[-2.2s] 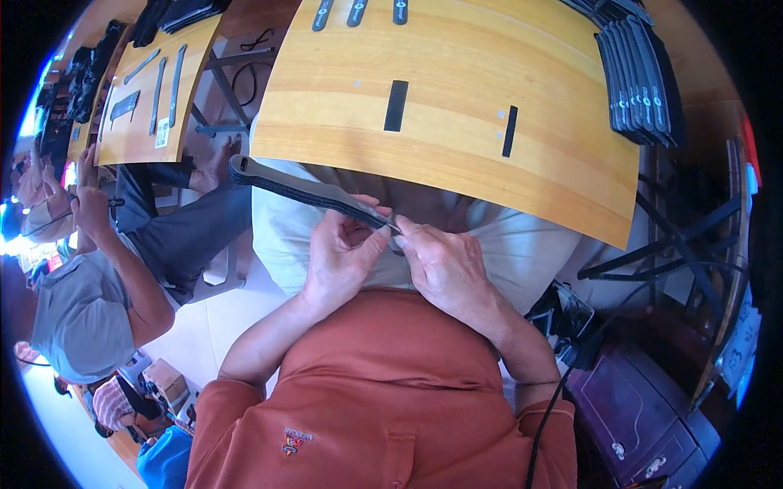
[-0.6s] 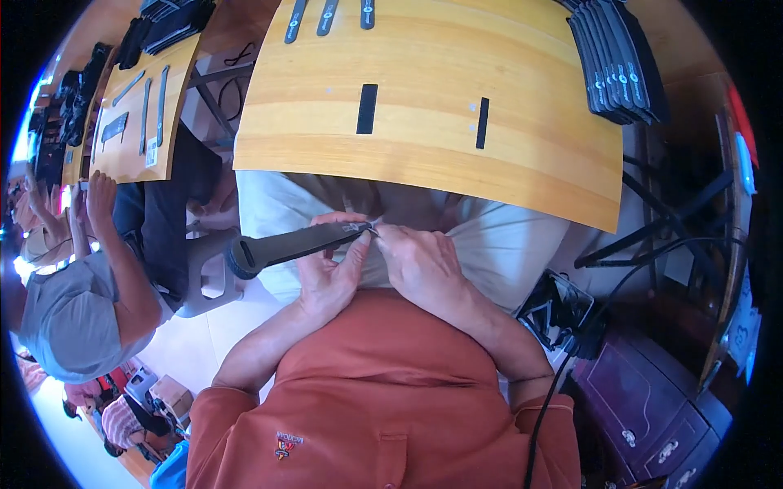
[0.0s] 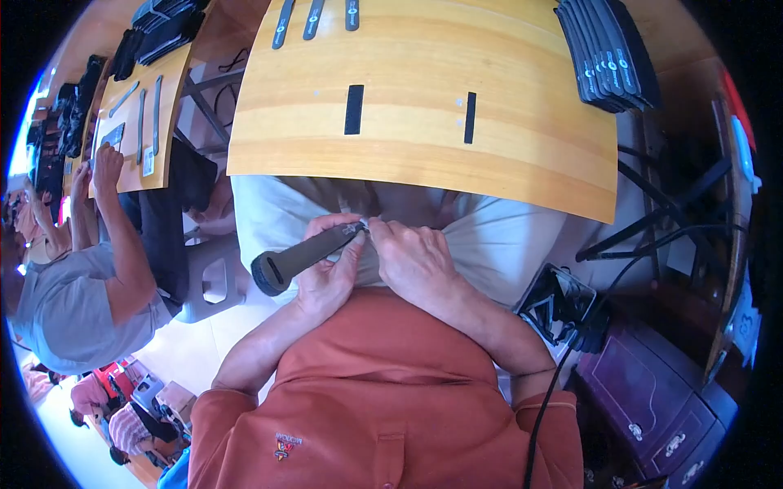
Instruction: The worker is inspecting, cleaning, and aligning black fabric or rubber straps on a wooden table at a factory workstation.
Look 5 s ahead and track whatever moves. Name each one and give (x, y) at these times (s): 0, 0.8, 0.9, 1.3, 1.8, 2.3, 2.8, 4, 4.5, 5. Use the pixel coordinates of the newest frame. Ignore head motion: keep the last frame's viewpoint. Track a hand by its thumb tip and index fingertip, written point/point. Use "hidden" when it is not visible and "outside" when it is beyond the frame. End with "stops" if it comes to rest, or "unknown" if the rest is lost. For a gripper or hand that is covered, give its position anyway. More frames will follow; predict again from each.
stack of dark gray straps: (313, 251) (290, 233) (290, 233) (309, 219) (294, 218) (296, 224) (313, 209) (322, 174) (363, 185) (349, 226)
dark gray strap with logo: hidden hidden hidden hidden hidden hidden hidden hidden (369, 240) (522, 66)
left hand: (361, 237)/(351, 221) (365, 237)/(357, 216) (366, 238)/(358, 218) (374, 254)/(370, 235) (373, 234)/(365, 216) (369, 225)/(359, 211) (364, 256)/(364, 233) (361, 255)/(368, 228) (348, 276)/(355, 265) (316, 285)/(313, 291)
right hand: (386, 242)/(379, 227) (389, 244)/(376, 224) (391, 245)/(375, 225) (411, 253)/(385, 238) (400, 244)/(380, 219) (395, 237)/(373, 206) (400, 251)/(377, 237) (375, 253)/(370, 242) (383, 225)/(381, 219) (625, 40)/(620, 43)

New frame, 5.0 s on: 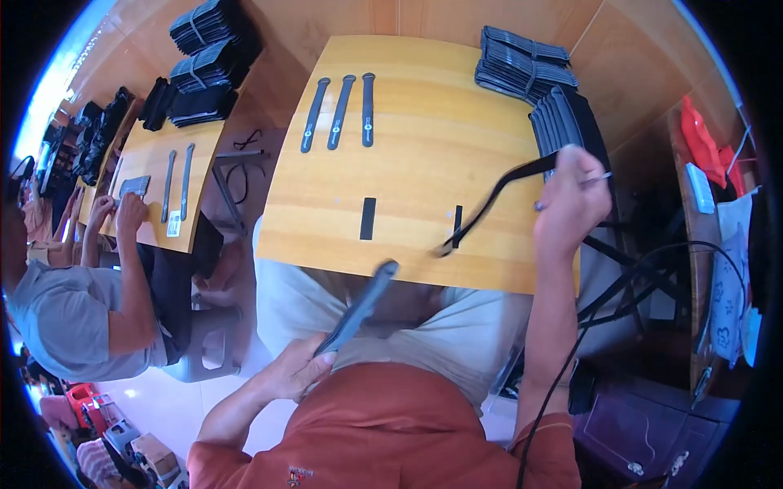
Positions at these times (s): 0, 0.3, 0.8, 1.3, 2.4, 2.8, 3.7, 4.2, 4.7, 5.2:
stack of dark gray straps: (358, 312) (316, 302) (321, 296) (323, 284) (287, 274) (293, 287) (290, 302) (290, 302) (312, 304) (312, 300)
dark gray strap with logo: (495, 189) (512, 112) (413, 121) (398, 109) stops
thin metal pick tool: (575, 189) (568, 147) hidden hidden (381, 292) (377, 308) hidden hidden hidden hidden
left hand: (331, 357)/(324, 364) (309, 346)/(311, 363) (308, 335)/(330, 347) (324, 329)/(344, 329) (342, 291)/(345, 271) (354, 308)/(352, 283) (358, 310)/(352, 290) (358, 320)/(348, 300) (359, 349)/(361, 333) (362, 350)/(362, 330)
right hand: (576, 149)/(573, 151) (540, 112)/(544, 110) (413, 166)/(410, 159) (399, 151)/(401, 141) (387, 298)/(378, 285) (384, 315)/(376, 302) (385, 319)/(367, 293) (383, 320)/(365, 307) (392, 343)/(367, 336) (367, 350)/(364, 338)

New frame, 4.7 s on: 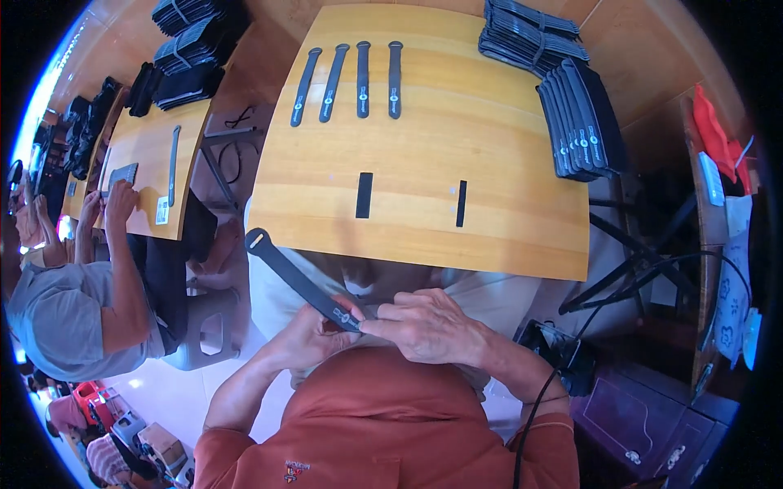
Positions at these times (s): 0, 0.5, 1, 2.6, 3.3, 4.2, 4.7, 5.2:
stack of dark gray straps: (306, 289) (306, 284) (292, 299) (345, 308) (279, 287) (285, 271) (282, 281) (287, 286)
dark gray strap with logo: hidden hidden hidden (502, 191) (487, 45) (436, 88) (428, 79) (426, 78)
thin metal pick tool: hidden hidden hidden (597, 174) (584, 95) hidden hidden hidden
left hand: (357, 335)/(358, 318) (360, 336)/(359, 315) (357, 344)/(352, 330) (292, 361)/(294, 361) (267, 335)/(294, 343) (286, 321)/(314, 319) (312, 326)/(326, 315) (331, 329)/(338, 315)
right hand: (392, 329)/(365, 323) (365, 336)/(362, 324) (369, 337)/(366, 332) (584, 136)/(580, 137) (551, 64)/(558, 61) (438, 133)/(442, 133) (424, 125)/(433, 116) (423, 126)/(430, 115)

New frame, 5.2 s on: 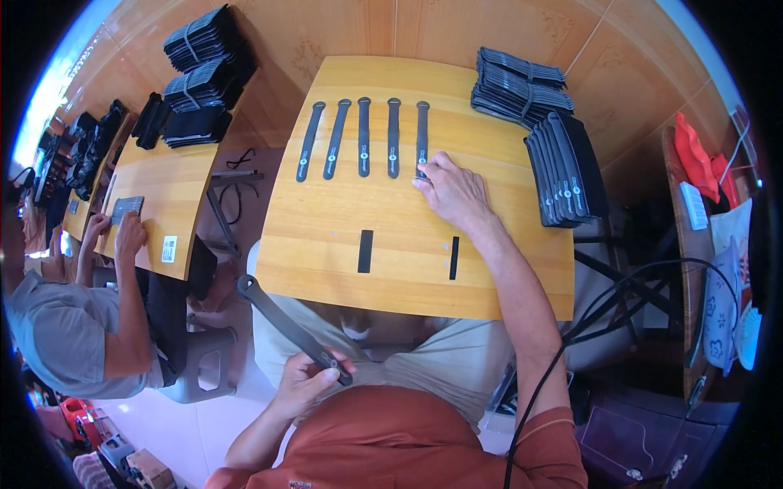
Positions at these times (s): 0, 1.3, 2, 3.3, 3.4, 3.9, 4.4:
stack of dark gray straps: (294, 333) (309, 325) (293, 311) (295, 344) (296, 343) (298, 339) (303, 357)
dark gray strap with logo: (422, 138) (420, 138) (416, 169) stops
thin metal pick tool: hidden hidden (384, 328) (370, 347) (371, 346) hidden hidden
left hand: (334, 372)/(341, 359) (356, 367)/(361, 356) (345, 328)/(349, 309) (362, 349)/(354, 331) stops
right hand: (419, 183)/(426, 172) (422, 183)/(423, 172) (396, 334)/(389, 319) (385, 352)/(375, 341) stops

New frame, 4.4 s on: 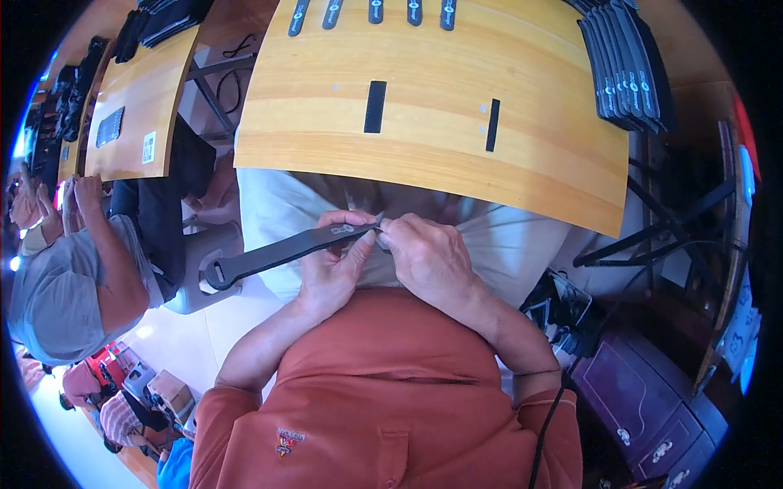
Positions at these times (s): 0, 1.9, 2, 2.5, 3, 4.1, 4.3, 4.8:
stack of dark gray straps: (294, 248) (316, 223) (321, 221) (365, 249) (334, 186) (389, 240) (388, 250) (301, 233)
dark gray strap with logo: hidden hidden hidden hidden hidden (442, 214) (555, 148) (579, 24)
thin metal pick tool: hidden hidden hidden hidden hidden hidden (660, 138) (680, 99)
left hand: (371, 236)/(361, 219) (382, 264)/(377, 245) (382, 266)/(378, 247) (363, 284)/(385, 263) (373, 267)/(382, 242) (350, 296)/(356, 297) (334, 303)/(338, 304) (320, 295)/(324, 292)
right hand: (394, 240)/(389, 228) (411, 265)/(399, 254) (411, 268)/(403, 259) (412, 281)/(406, 275) (393, 259)/(392, 254) (514, 164)/(507, 162) (646, 77)/(637, 76) (655, 39)/(652, 36)

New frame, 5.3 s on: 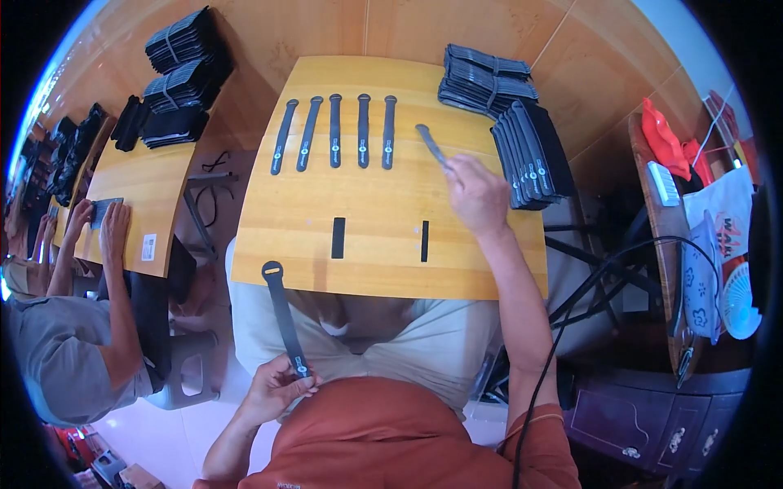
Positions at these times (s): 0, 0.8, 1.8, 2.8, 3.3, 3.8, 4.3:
dark gray strap with logo: (438, 153) hidden (418, 139) stops
thin metal pick tool: (503, 176) (448, 179) hidden (352, 329) (350, 332) (351, 335) hidden
left hand: (310, 380)/(313, 374) (324, 368)/(325, 349) (345, 340)/(346, 329) (337, 334)/(336, 321) (336, 340)/(331, 323) stops
right hand: (450, 171)/(452, 167) (421, 176)/(422, 168) (419, 236)/(413, 219) (360, 336)/(350, 319) (357, 340)/(348, 325) (359, 341)/(350, 325) (364, 340)/(349, 326)

